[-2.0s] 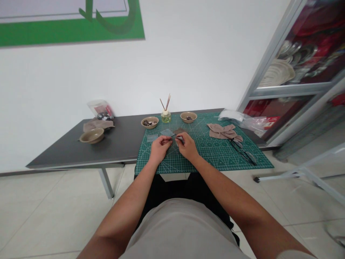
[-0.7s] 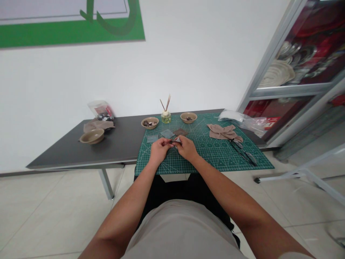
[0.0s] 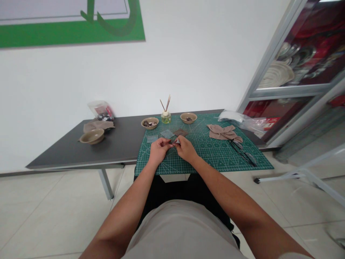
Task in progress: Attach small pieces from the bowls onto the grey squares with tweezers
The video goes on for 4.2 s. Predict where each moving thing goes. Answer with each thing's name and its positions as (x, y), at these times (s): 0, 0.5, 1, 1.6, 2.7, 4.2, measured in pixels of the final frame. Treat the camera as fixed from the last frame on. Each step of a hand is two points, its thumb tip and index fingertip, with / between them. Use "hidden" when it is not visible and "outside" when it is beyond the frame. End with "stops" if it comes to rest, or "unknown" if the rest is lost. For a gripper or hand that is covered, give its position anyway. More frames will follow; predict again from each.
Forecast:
small grey square: (174, 142) (174, 141) (174, 141) (174, 142) (174, 141) (178, 148)
left hand: (172, 146)/(171, 142) (173, 146)/(170, 143) (172, 146)/(171, 142) (172, 146)/(171, 142) (172, 145)/(171, 142) (176, 151)/(177, 146)
right hand: (175, 143)/(175, 144) (174, 143)/(172, 142) (175, 143)/(172, 142) (174, 143)/(171, 143) (175, 142)/(174, 139) (180, 149)/(177, 147)

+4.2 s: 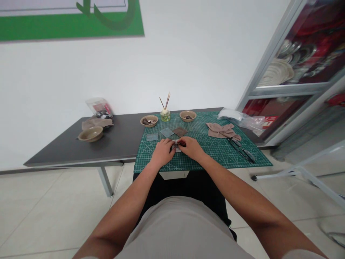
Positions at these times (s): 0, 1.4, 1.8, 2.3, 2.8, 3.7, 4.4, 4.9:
right hand: (179, 146)/(177, 144) (176, 145)/(174, 141) (177, 146)/(173, 144) (179, 143)/(177, 142) (178, 144)/(179, 142) (176, 147)/(178, 145) (182, 141)/(179, 137) (178, 144)/(177, 140)

